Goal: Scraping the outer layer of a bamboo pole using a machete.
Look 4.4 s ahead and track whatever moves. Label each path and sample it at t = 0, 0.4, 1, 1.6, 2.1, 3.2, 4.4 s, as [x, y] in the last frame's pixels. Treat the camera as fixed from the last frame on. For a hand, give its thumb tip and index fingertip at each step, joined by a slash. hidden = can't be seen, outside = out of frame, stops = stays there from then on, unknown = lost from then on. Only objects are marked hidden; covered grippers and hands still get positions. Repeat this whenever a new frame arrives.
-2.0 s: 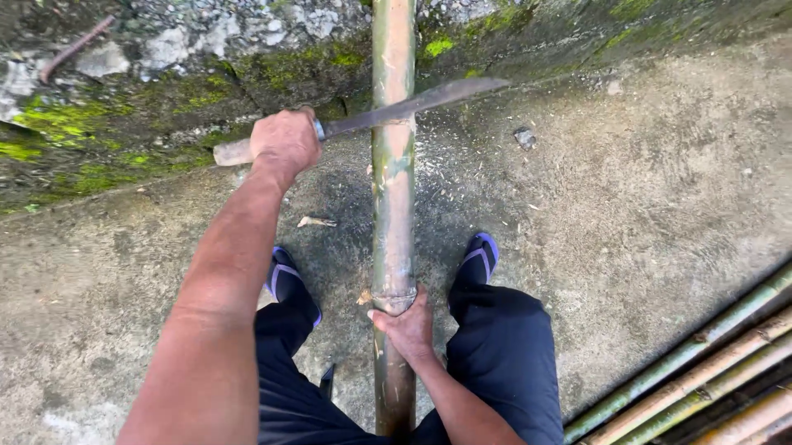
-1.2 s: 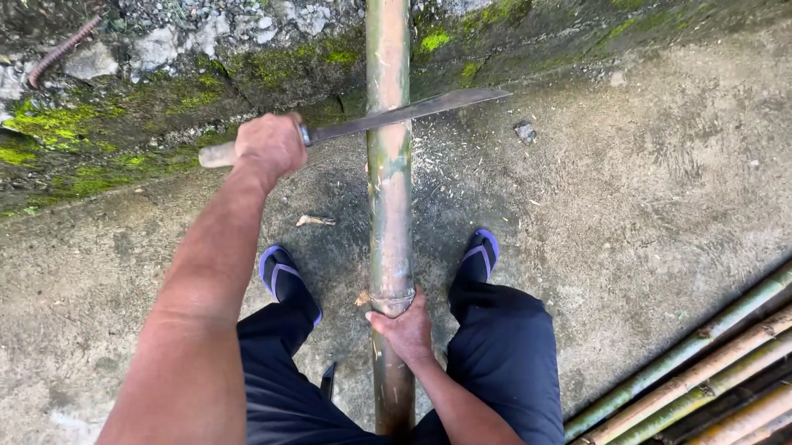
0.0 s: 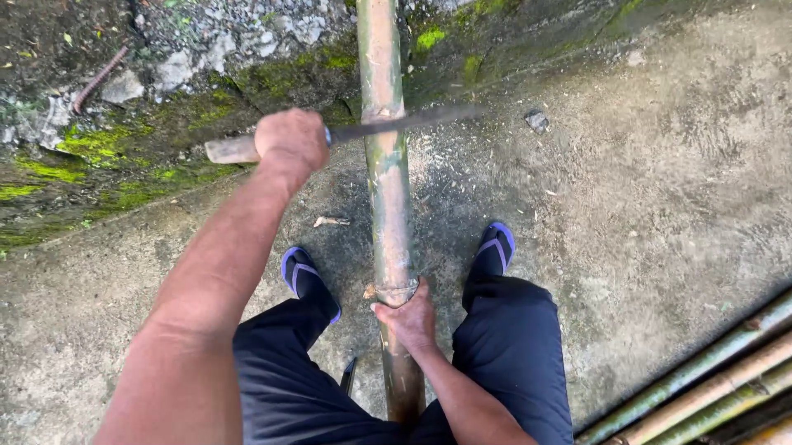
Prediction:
machete with wooden handle: [346, 132] [343, 131] [356, 139] [353, 167] [358, 156] [363, 181] [347, 174]
left hand: [316, 144]/[305, 145] [311, 142]/[296, 144] [307, 166]/[307, 164] [304, 176]/[305, 170] [302, 169]/[309, 156] [313, 176]/[308, 174] [312, 169]/[302, 167]
right hand: [373, 306]/[415, 277] [372, 308]/[417, 276] [374, 312]/[419, 278] [384, 311]/[413, 278] [393, 317]/[407, 282] [388, 314]/[402, 275] [386, 309]/[404, 275]

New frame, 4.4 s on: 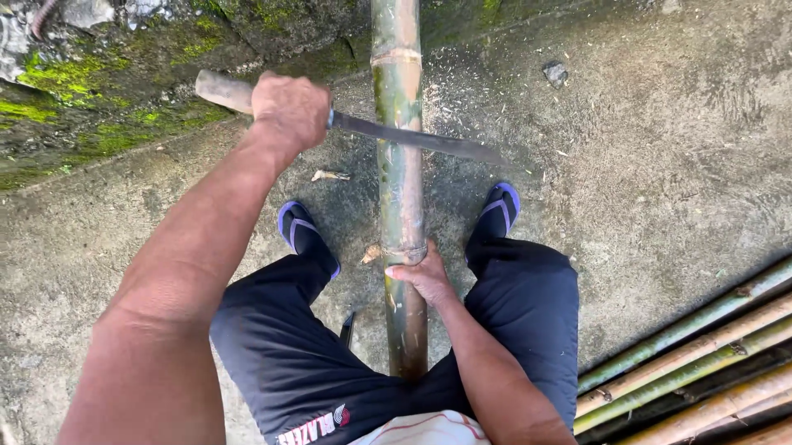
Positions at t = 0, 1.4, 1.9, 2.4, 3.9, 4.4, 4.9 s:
machete with wooden handle: [350, 124] [368, 74] [363, 105] [349, 87] [388, 90] [402, 83] [365, 47]
left hand: [311, 116]/[300, 113] [294, 96]/[302, 89] [297, 103]/[301, 98] [313, 98]/[305, 91] [329, 123]/[332, 107] [371, 104]/[370, 114] [346, 62]/[324, 70]
right hand: [388, 271]/[407, 236] [407, 282]/[412, 246] [406, 283]/[412, 250] [400, 281]/[415, 246] [403, 285]/[420, 243] stops

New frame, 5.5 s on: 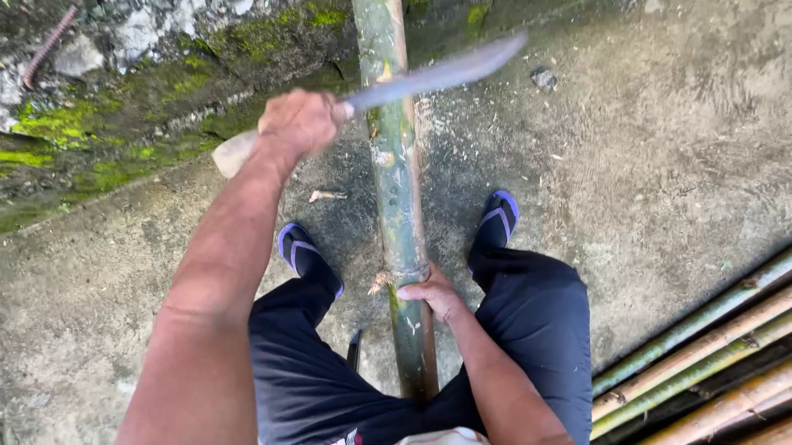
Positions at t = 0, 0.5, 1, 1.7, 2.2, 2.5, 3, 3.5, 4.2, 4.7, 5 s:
machete with wooden handle: [370, 98] [369, 84] [345, 54] [358, 67] [342, 70] [359, 75] [368, 92] [343, 64] [349, 63] [367, 84] [382, 101]
left hand: [339, 105]/[329, 115] [343, 104]/[334, 114] [333, 79]/[316, 90] [344, 84]/[329, 102] [327, 89]/[314, 96] [340, 93]/[327, 105] [347, 103]/[329, 117] [339, 84]/[320, 99] [343, 84]/[332, 98] [345, 98]/[332, 107] [360, 107]/[343, 115]
right hand: [401, 295]/[405, 261] [391, 293]/[415, 257] [391, 295]/[414, 261] [388, 293]/[413, 257] [385, 293]/[423, 258] [385, 294]/[424, 256] [396, 292]/[412, 262] [387, 293]/[422, 258] [393, 292]/[419, 254] stops

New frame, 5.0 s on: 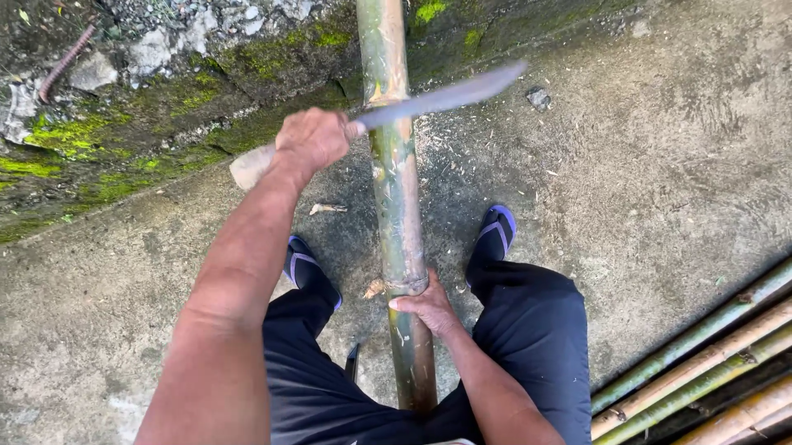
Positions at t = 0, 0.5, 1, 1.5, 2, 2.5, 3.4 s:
machete with wooden handle: [377, 117] [361, 87] [366, 88] [386, 122] [390, 122] [380, 179] [388, 141]
left hand: [356, 123]/[340, 131] [349, 106]/[337, 117] [343, 108]/[335, 115] [354, 136]/[349, 145] [372, 148]/[350, 154] [329, 191]/[329, 180] [342, 142]/[334, 144]

